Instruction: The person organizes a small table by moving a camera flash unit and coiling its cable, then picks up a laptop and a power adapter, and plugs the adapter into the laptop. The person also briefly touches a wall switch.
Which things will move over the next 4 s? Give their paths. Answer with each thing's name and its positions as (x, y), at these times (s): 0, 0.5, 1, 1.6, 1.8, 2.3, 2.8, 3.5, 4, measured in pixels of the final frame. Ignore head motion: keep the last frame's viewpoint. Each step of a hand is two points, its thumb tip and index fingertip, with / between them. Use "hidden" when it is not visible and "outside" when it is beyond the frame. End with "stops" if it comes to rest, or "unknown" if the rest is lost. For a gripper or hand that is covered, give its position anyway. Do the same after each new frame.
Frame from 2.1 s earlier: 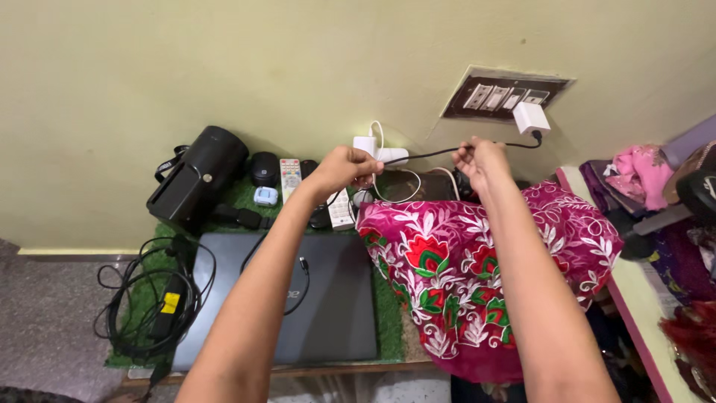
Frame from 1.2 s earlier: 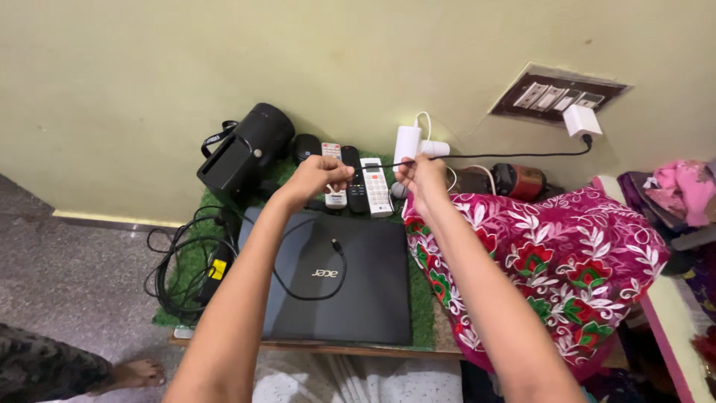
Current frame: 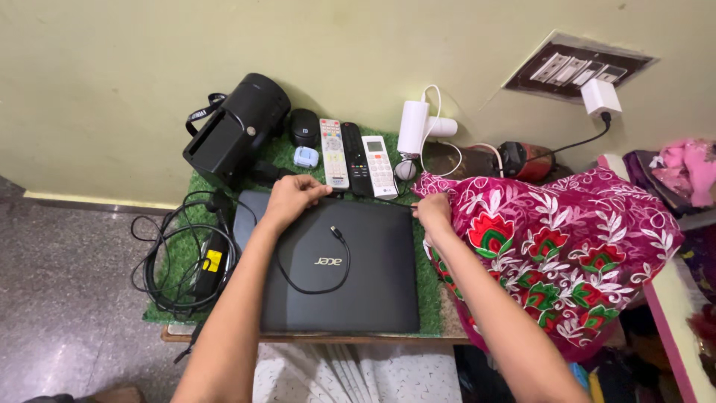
black charging cable: (364, 197) (355, 199) (346, 198) (339, 194) (337, 194) (329, 189) (325, 176) (326, 174) (327, 168)
left hand: (330, 190)/(322, 193) (326, 188)/(322, 191) (330, 192)/(325, 188) (329, 192)/(324, 187) (328, 192)/(323, 187) (325, 187)/(321, 187) (320, 176)/(319, 177) (321, 173)/(316, 173) (314, 173)/(311, 178)
right hand: (424, 201)/(419, 200) (419, 205)/(417, 205) (388, 200)/(415, 195) (351, 203)/(355, 196) (339, 205)/(345, 193) (330, 193)/(335, 193) (329, 177)/(339, 184) (329, 175)/(338, 184) (336, 171)/(343, 183)

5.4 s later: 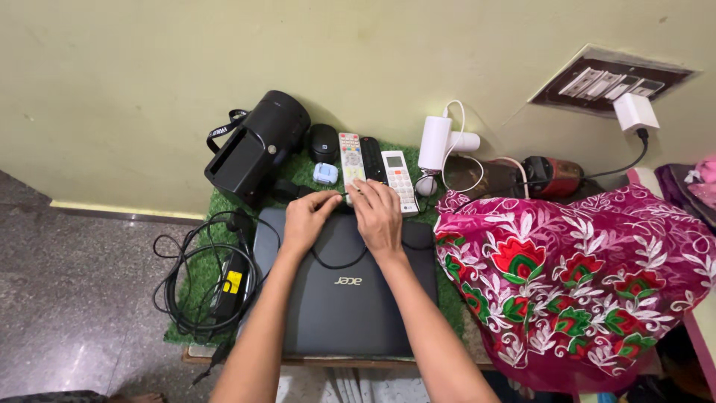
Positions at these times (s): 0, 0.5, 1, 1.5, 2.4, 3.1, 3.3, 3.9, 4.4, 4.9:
black charging cable: (345, 195) (352, 182) (353, 181) (354, 177) (351, 174) (354, 187) (347, 194) (342, 264) stops
left hand: (338, 197)/(335, 192) (332, 194)/(331, 194) (330, 190)/(328, 188) (328, 185)/(328, 185) (322, 185)/(323, 185) (334, 213)/(331, 196) (333, 212)/(326, 193) (287, 181)/(278, 167) (271, 179)/(232, 158) (275, 185)/(233, 156)
right hand: (354, 199)/(350, 186) (374, 191)/(377, 184) (357, 207)/(357, 199) (337, 251)/(346, 243) (351, 223)/(361, 217) (339, 241)/(352, 241) (347, 222)/(355, 220) (321, 204)/(328, 180) (286, 196)/(290, 170) (281, 190)/(291, 166)

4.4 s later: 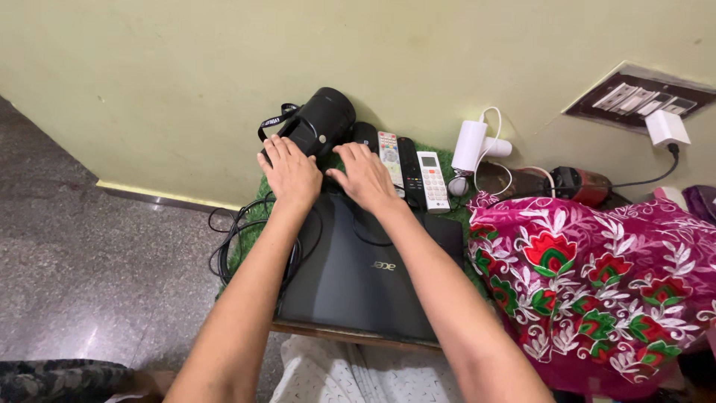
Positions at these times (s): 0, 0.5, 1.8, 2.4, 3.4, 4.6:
large black flashlight with handle and strap: (311, 132) (309, 130) (315, 131) (349, 131) (395, 214) (396, 245)
left hand: (312, 160)/(281, 136) (316, 165)/(283, 134) (308, 159)/(298, 137) (334, 181)/(327, 135) (349, 238)/(370, 196) (391, 228)/(393, 192)
right hand: (330, 173)/(336, 149) (325, 167)/(336, 147) (332, 186)/(327, 151) (390, 147)/(400, 138) (422, 188)/(417, 194) (409, 244)/(390, 214)

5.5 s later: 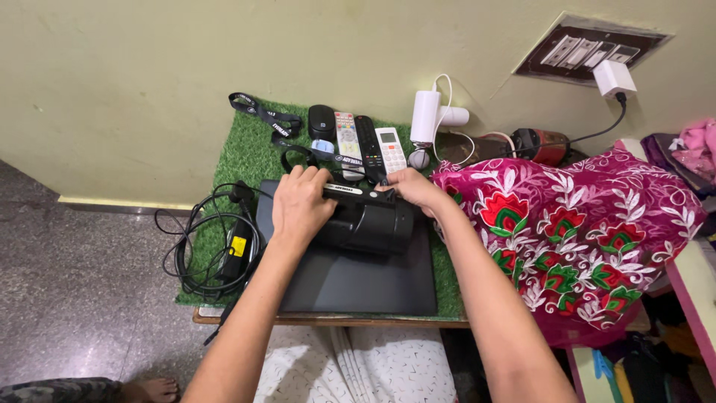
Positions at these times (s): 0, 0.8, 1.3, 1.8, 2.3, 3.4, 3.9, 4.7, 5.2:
black charging cable: hidden (382, 178) (347, 172) (351, 172) (351, 173) (370, 137) (381, 105) (372, 96) (363, 100)
large black flashlight with handle and strap: (351, 221) (347, 226) (349, 219) (348, 220) (336, 226) (332, 221) (333, 207) (336, 203) (336, 200)
left hand: (331, 197)/(328, 183) (320, 195)/(329, 184) (330, 198)/(326, 182) (326, 197)/(325, 185) (312, 198)/(315, 184) (307, 192)/(308, 182) (305, 185)/(304, 174) (350, 184)/(321, 174) (342, 163)/(321, 169)
right hand: (380, 191)/(380, 193) (348, 193)/(342, 189) (365, 175)/(360, 183) (369, 186)/(363, 184) (378, 206)/(369, 198) (395, 172)/(396, 165) (375, 145)/(390, 149) (359, 147)/(374, 145) (365, 141)/(368, 136)

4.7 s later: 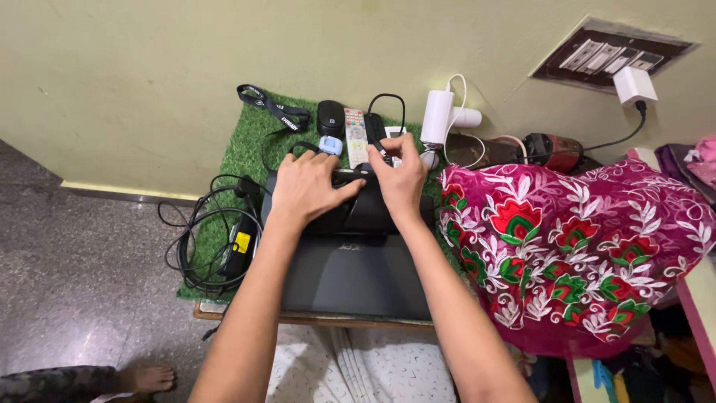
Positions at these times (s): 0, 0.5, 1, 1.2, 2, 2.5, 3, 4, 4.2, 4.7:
black charging cable: (387, 96) (377, 100) (366, 104) (358, 121) (377, 102) (352, 133) (364, 110) (364, 140) (375, 151) (352, 165)
large black flashlight with handle and strap: (345, 204) (345, 201) (344, 201) (343, 200) (342, 199) (340, 199) (342, 197) (343, 191) stops
left hand: (360, 185)/(331, 174) (353, 164)/(331, 168) (343, 153)/(330, 165) (346, 152)/(341, 159) (345, 153)/(329, 166) (329, 138)/(314, 134) (339, 147)/(343, 124) (327, 171)/(327, 162) (324, 170)/(323, 163) (322, 166)/(319, 160)
right hand: (371, 148)/(387, 147) (377, 142)/(381, 136) (375, 139)/(374, 129) (374, 142)/(375, 130) (371, 144)/(371, 132) (372, 140)/(373, 123) (359, 152)/(363, 137) (379, 134)/(383, 128) (398, 130)/(390, 131) (373, 149)/(371, 159)

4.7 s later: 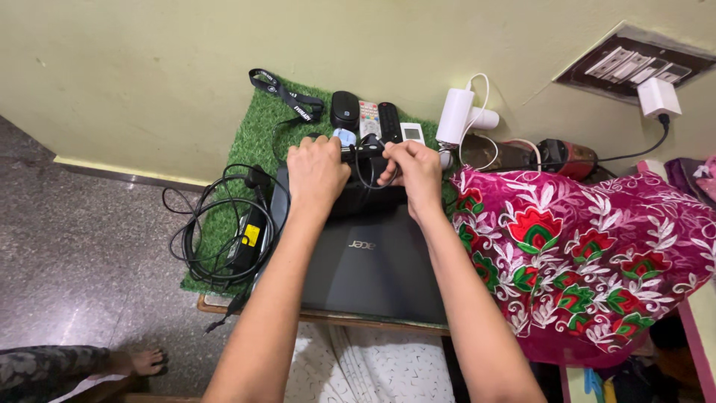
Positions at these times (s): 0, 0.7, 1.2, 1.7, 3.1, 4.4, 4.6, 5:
black charging cable: (367, 162) (368, 168) (364, 169) (365, 171) (358, 168) (349, 174) stops
left hand: (334, 160)/(331, 154) (355, 150)/(336, 150) (344, 143)/(337, 150) (342, 142)/(335, 154) (339, 139)/(332, 153) (336, 137)/(329, 152) stops
right hand: (390, 146)/(387, 157) (376, 157)/(379, 169) (376, 159)/(378, 171) (373, 158)/(377, 170) (368, 156)/(374, 171) (363, 159)/(370, 173) (363, 159)/(371, 174) (359, 168)/(369, 176)

